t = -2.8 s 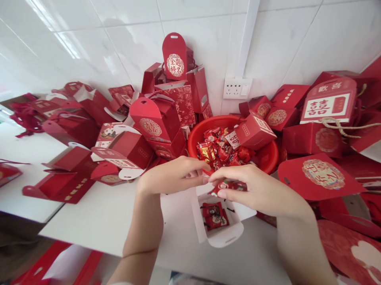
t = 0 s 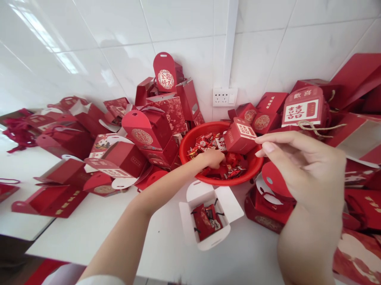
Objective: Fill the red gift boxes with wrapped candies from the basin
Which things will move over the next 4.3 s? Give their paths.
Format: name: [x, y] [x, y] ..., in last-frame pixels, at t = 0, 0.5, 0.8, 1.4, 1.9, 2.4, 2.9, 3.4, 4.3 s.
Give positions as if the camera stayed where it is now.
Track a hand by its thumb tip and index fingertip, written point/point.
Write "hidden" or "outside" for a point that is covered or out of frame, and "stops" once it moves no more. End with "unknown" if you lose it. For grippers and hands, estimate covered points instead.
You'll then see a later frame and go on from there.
red gift box with white lining and cord handle: [207, 219] [207, 219] [207, 219] [207, 219] [207, 219] [207, 219] [204, 223] [200, 227] [201, 230]
small orange-red candy: hidden hidden [230, 160] [218, 172] hidden hidden hidden hidden hidden
left hand: [216, 166]/[224, 165] [223, 169]/[223, 170] [231, 159]/[229, 157] [214, 179]/[208, 172] [197, 183]/[201, 178] [185, 210]/[191, 203] [190, 228]/[195, 200] [201, 219]/[193, 183] [197, 237]/[203, 211]
right hand: [265, 144]/[261, 141] [261, 145]/[258, 144] [252, 147]/[250, 145] [224, 171]/[224, 176] [215, 188]/[219, 195] [225, 190]/[232, 194] [226, 220]/[223, 209] [210, 256]/[206, 221] [208, 235]/[209, 224]

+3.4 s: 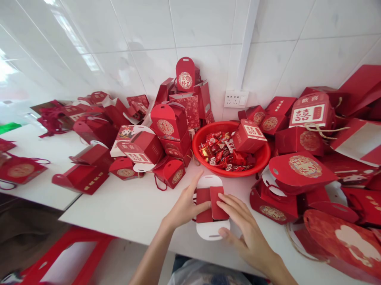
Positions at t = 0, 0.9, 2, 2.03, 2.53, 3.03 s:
left hand: [212, 201]/[205, 171] [210, 210]/[213, 194] [206, 197]/[210, 187] stops
right hand: [220, 229]/[217, 201] [218, 213]/[220, 204] [230, 196]/[230, 198] [228, 197]/[229, 199] [224, 200]/[227, 211] [239, 192]/[233, 194]

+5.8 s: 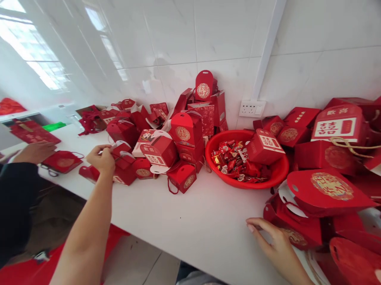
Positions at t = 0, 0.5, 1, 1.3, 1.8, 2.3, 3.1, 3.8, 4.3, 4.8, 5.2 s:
red gift box with gold emblem and cord handle: [326, 192] [326, 192] [326, 192] [330, 192] [299, 222] [240, 220] [233, 215] [238, 206] stops
right hand: [249, 224]/[245, 226] [265, 229]/[257, 229] outside outside [360, 266]/[359, 246] [254, 231]/[255, 240] [247, 234]/[251, 204] [278, 191]/[273, 181] [284, 140]/[281, 136] [275, 136]/[273, 134] [276, 136]/[274, 135]

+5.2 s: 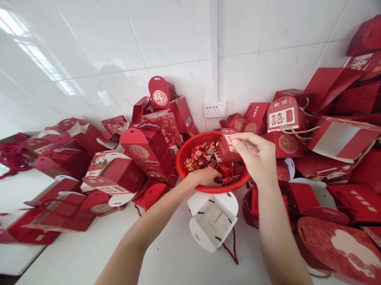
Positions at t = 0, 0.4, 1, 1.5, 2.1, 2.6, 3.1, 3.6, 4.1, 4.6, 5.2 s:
red candy packet with black and white print: hidden [213, 170] [209, 162] [203, 163] [206, 156] [213, 150] [226, 143] [241, 138] [243, 138] [236, 144] [235, 146]
slim red and gold candy: hidden hidden hidden hidden hidden hidden hidden hidden hidden [207, 146] [217, 142]
left hand: [219, 186]/[220, 187] [209, 174]/[213, 176] [210, 161]/[211, 158] [205, 162]/[207, 152] [213, 159]/[206, 145] [210, 153]/[206, 153] [208, 139]/[217, 135] [204, 158]/[209, 159] [209, 154]/[209, 156] [217, 142]/[209, 145] [213, 133]/[213, 139]
right hand: [232, 140]/[230, 139] [232, 142]/[230, 142] [213, 163]/[217, 163] [222, 157]/[226, 155] [214, 158]/[211, 149] [216, 151]/[220, 149] [223, 143]/[228, 140] [240, 135]/[240, 136] [239, 136]/[240, 139] [225, 144]/[228, 138] [221, 143]/[225, 137]

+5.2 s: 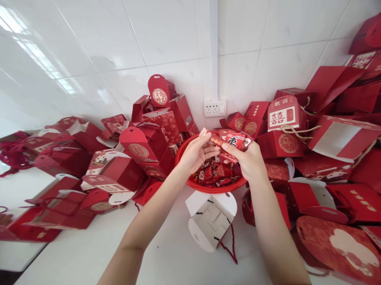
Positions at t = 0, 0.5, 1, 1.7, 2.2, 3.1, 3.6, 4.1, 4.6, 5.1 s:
red candy packet with black and white print: [235, 145] [239, 146] [237, 145] [245, 145] [254, 144] [252, 144] [245, 150] [221, 173] [210, 185] [220, 189]
slim red and gold candy: [217, 141] [221, 156] [222, 150] [227, 152] [235, 151] [234, 152] [229, 157] [226, 193] [207, 229] [207, 229]
small orange-red candy: hidden hidden hidden hidden hidden hidden [208, 171] [216, 226] [216, 226] [211, 230]
left hand: [212, 132]/[213, 138] [220, 164]/[221, 159] [226, 160]/[223, 152] [205, 144]/[206, 143] unknown
right hand: [221, 142]/[225, 136] [225, 143]/[232, 144] [223, 143]/[228, 142] [228, 142]/[233, 139] [236, 140]/[241, 139] [234, 140]/[238, 138] [226, 149]/[230, 142] [208, 181]/[209, 162] [198, 200]/[197, 180] [206, 194]/[210, 189]

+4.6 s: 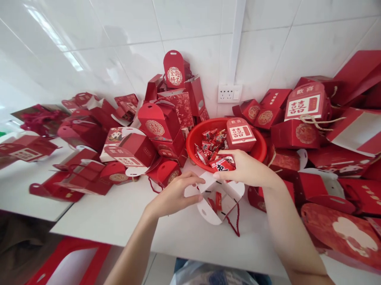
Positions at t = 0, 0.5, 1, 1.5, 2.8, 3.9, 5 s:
red gift box with gold emblem and cord handle: [218, 199] [222, 200] [222, 200] [222, 200] [219, 199] [219, 214] hidden
red candy packet with black and white print: [224, 164] [233, 169] [247, 171] [241, 175] [220, 199] hidden hidden
small orange-red candy: [211, 205] [219, 204] [223, 200] [227, 195] hidden hidden hidden
left hand: [202, 196]/[206, 185] [211, 202]/[212, 211] unknown
right hand: [212, 176]/[209, 159] [218, 172]/[221, 169] [233, 166]/[235, 169] [228, 171]/[231, 172] [229, 187]/[224, 188] [229, 210]/[224, 198] [245, 221]/[239, 213]

